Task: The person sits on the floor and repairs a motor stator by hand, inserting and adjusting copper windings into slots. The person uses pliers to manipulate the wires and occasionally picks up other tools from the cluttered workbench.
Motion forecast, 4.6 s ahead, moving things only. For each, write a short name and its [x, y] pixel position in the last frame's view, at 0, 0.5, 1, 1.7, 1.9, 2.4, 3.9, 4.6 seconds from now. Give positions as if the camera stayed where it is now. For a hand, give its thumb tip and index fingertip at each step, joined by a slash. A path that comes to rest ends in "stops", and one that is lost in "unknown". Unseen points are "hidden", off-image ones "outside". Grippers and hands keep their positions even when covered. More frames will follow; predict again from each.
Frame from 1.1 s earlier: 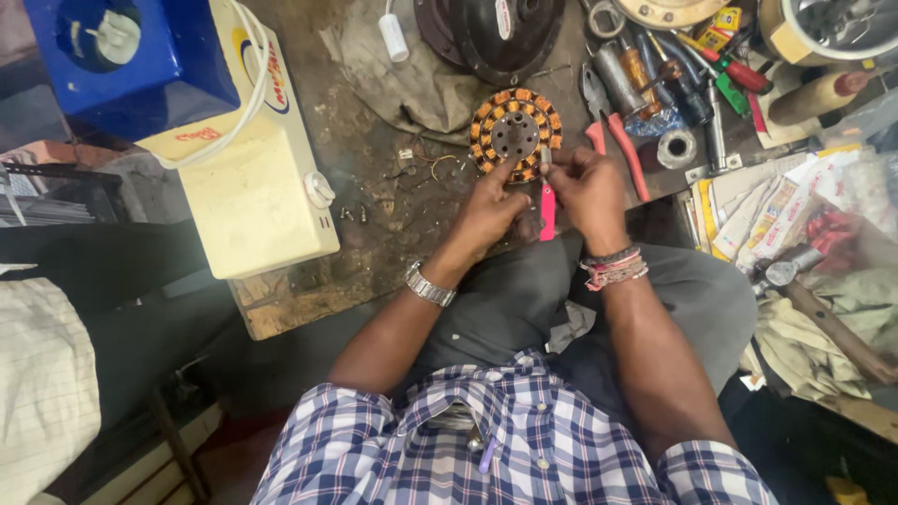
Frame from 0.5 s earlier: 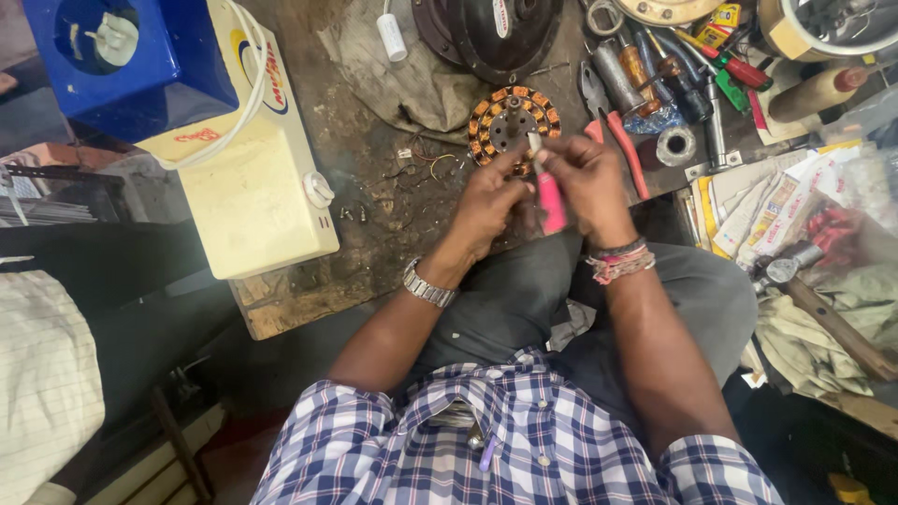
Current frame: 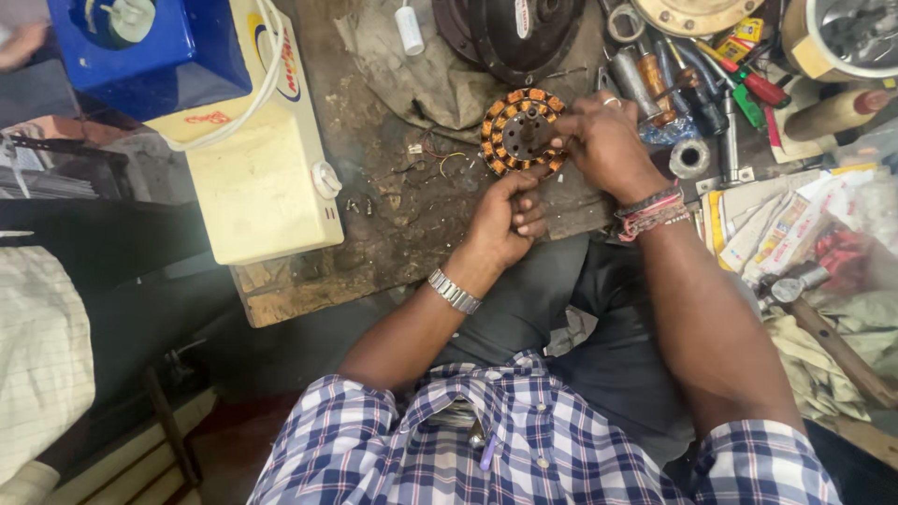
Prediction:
left hand: [527, 180]/[542, 169] [525, 179]/[540, 168] [531, 190]/[546, 178] [532, 187]/[545, 179] [529, 180]/[543, 171] [532, 198]/[548, 185] [636, 423]/[637, 412] [648, 399]/[654, 391]
right hand: [562, 145]/[545, 138] [561, 155]/[549, 145] [567, 150]/[558, 141] [566, 152]/[556, 145] [564, 158]/[555, 152] [591, 147]/[586, 135] [705, 481]/[707, 489] [758, 504]/[757, 494]

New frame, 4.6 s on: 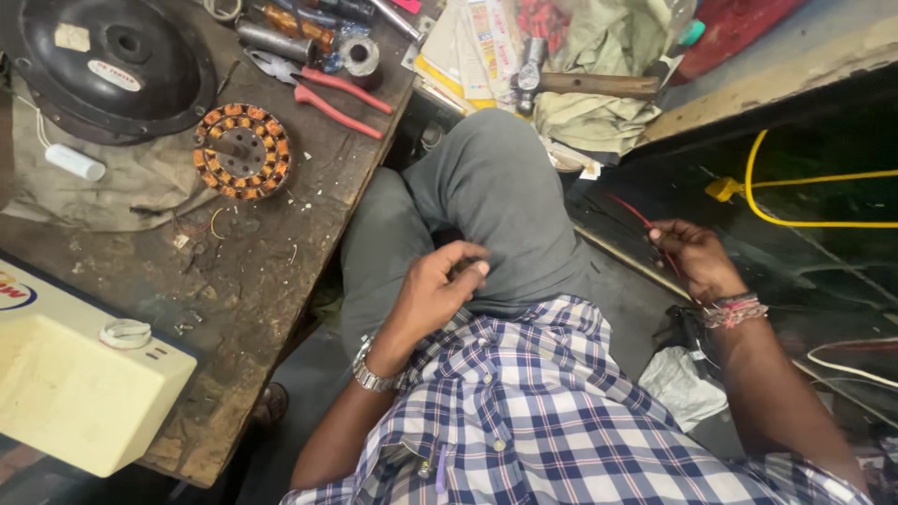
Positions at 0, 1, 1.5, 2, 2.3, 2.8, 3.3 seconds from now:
soldering iron with yellow tape: hidden hidden [445, 267] [261, 366] [289, 331] [482, 251] hidden
left hand: [484, 268]/[487, 255] [532, 262]/[592, 255] [374, 177]/[360, 136] [118, 347]/[142, 307] [172, 301]/[187, 283] [468, 230]/[481, 208] [377, 225]/[368, 218]
right hand: [653, 237]/[648, 230] [590, 231]/[601, 228] [595, 320]/[600, 307] [738, 268]/[765, 236] [738, 300]/[789, 267] [558, 94]/[520, 69] [381, 239]/[369, 217]

